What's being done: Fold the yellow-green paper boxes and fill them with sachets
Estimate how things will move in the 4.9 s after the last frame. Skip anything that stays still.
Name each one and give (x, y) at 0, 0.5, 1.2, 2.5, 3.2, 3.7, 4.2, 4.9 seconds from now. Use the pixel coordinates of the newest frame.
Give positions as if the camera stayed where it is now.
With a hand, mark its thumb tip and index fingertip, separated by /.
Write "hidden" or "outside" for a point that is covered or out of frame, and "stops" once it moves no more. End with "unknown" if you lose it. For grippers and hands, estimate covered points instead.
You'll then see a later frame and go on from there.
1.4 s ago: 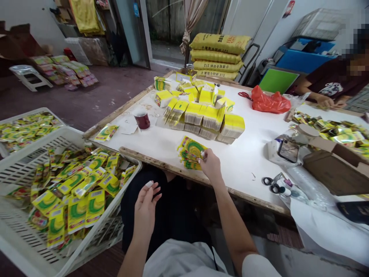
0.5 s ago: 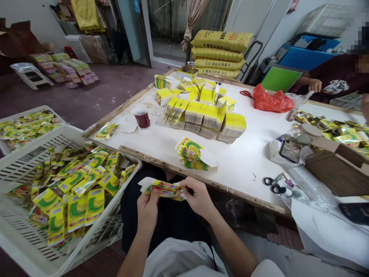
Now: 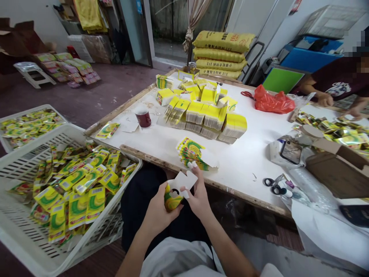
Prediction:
yellow-green paper box: (194, 149) (194, 149) (194, 149) (164, 190) (181, 200) (177, 202) (172, 201) hidden
left hand: (182, 206)/(175, 183) (177, 206)/(171, 182) (177, 204)/(171, 184) (159, 187)/(162, 186) (187, 214)/(180, 187) (184, 216)/(181, 190) (179, 212)/(173, 189) (135, 185)/(141, 181)
right hand: (180, 189)/(185, 169) (174, 199)/(168, 179) (179, 200)/(175, 185) (174, 196)/(172, 190) (183, 189)/(190, 169) (179, 202)/(177, 182) (186, 200)/(177, 197) (204, 154)/(205, 150)

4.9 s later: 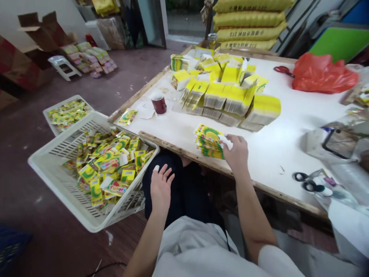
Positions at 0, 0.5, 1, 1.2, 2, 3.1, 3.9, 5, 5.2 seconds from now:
yellow-green paper box: (211, 135) (210, 135) (208, 137) (172, 176) (188, 182) (196, 188) (189, 184) hidden hidden
left hand: (153, 169)/(159, 165) (175, 175)/(174, 171) (166, 173)/(172, 164) (158, 174)/(174, 167) (182, 198)/(176, 163) (194, 201)/(195, 183) (192, 198)/(187, 176) (146, 170)/(152, 165) (162, 172)/(162, 168)
right hand: (222, 142)/(224, 137) (216, 143)/(221, 140) (211, 153)/(214, 149) (188, 184)/(189, 181) (203, 178)/(194, 184) (192, 184)/(184, 167) (199, 186)/(191, 183) (216, 142)/(221, 140) (215, 144)/(219, 141)

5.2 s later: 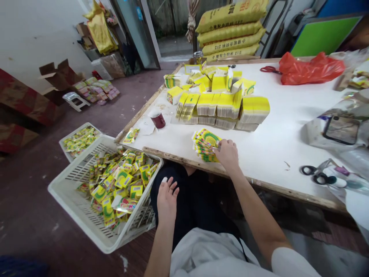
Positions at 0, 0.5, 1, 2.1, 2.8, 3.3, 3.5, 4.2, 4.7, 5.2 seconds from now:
yellow-green paper box: (209, 140) (178, 177) (183, 185) (193, 191) (195, 190) hidden hidden hidden hidden hidden
yellow-green paper box: hidden (207, 140) (207, 140) (207, 140) (207, 140) (207, 141) (207, 141) (171, 188) (185, 194) (193, 192)
left hand: (166, 183)/(167, 179) (162, 185)/(176, 170) (175, 186)/(177, 182) (199, 201)/(192, 180) (197, 202)/(192, 183) (144, 184)/(156, 177) (168, 181)/(171, 177) (153, 191)/(172, 182) (175, 187)/(176, 187) (199, 202)/(196, 187)
right hand: (214, 149)/(218, 146) (199, 182)/(199, 178) (195, 191)/(191, 187) (193, 194)/(186, 177) (204, 199)/(197, 192) (215, 147)/(217, 144) (213, 147)/(217, 146) (182, 211)/(185, 197) (201, 191)/(197, 192) (200, 185)/(203, 167)

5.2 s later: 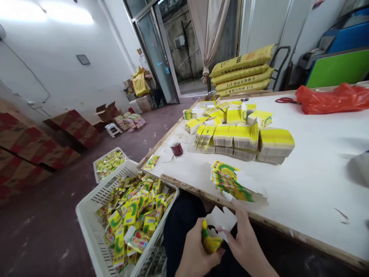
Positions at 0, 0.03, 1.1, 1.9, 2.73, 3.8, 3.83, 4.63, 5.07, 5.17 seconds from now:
yellow-green paper box: (214, 234) (215, 235) (207, 228) (156, 209) hidden hidden hidden hidden hidden hidden
yellow-green paper box: (229, 172) (229, 172) (229, 172) (229, 172) (195, 222) (213, 235) (213, 238) (220, 238) (213, 232) (213, 234)
left hand: (222, 251)/(217, 228) (223, 253)/(217, 227) (212, 242)/(206, 221) (152, 220)/(165, 210) (181, 228)/(196, 211) (198, 240)/(195, 208) (206, 250)/(200, 211) (225, 251)/(217, 225) (220, 248)/(211, 222) (219, 250)/(211, 224)
right hand: (222, 226)/(224, 203) (221, 224)/(226, 201) (217, 232)/(206, 210) (232, 190)/(233, 185) (216, 234)/(216, 226) (228, 229)/(224, 238) (227, 231)/(222, 240) (217, 229)/(211, 210) (224, 238)/(214, 208) (225, 244)/(211, 216)

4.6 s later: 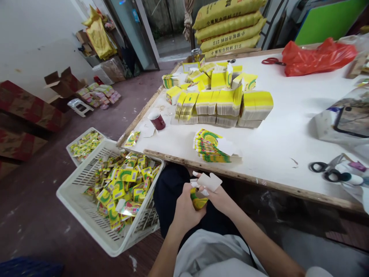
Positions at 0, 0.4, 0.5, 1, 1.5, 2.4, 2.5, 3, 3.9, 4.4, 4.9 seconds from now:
yellow-green paper box: (200, 195) (194, 192) (194, 193) (190, 190) (141, 163) hidden hidden hidden hidden hidden hidden
yellow-green paper box: (210, 139) (210, 139) (210, 139) (210, 139) (209, 140) (210, 142) (211, 140) (169, 194) (181, 190) (193, 192) (196, 197)
left hand: (204, 203)/(198, 186) (200, 202)/(192, 184) (199, 204)/(192, 186) (193, 197)/(183, 181) (162, 186)/(165, 181) (179, 184)/(180, 180) (179, 184)/(182, 180) (153, 191)/(169, 183) (164, 189)/(173, 186) (204, 204)/(193, 183) (202, 205)/(196, 187)
right hand: (197, 189)/(193, 175) (204, 194)/(195, 173) (204, 198)/(192, 180) (199, 192)/(192, 176) (215, 148)/(216, 143) (217, 149)/(220, 144) (219, 150)/(222, 144) (183, 216)/(185, 198) (201, 186)/(197, 189) (199, 187)/(200, 171) (194, 198)/(188, 175)

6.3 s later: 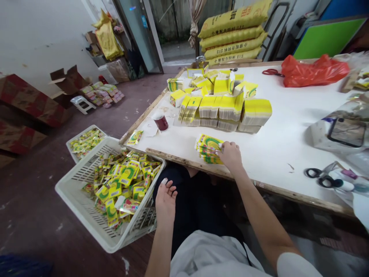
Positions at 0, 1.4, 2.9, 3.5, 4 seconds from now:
yellow-green paper box: (212, 145) (187, 192) (188, 194) (192, 191) (181, 184)
left hand: (164, 183)/(166, 180) (176, 191)/(180, 187) (192, 205)/(187, 186) (196, 202)/(191, 184) (185, 190)/(173, 177)
right hand: (217, 150)/(222, 147) (205, 187)/(197, 188) (200, 195)/(190, 193) (201, 198)/(195, 191) (197, 183)/(196, 164)

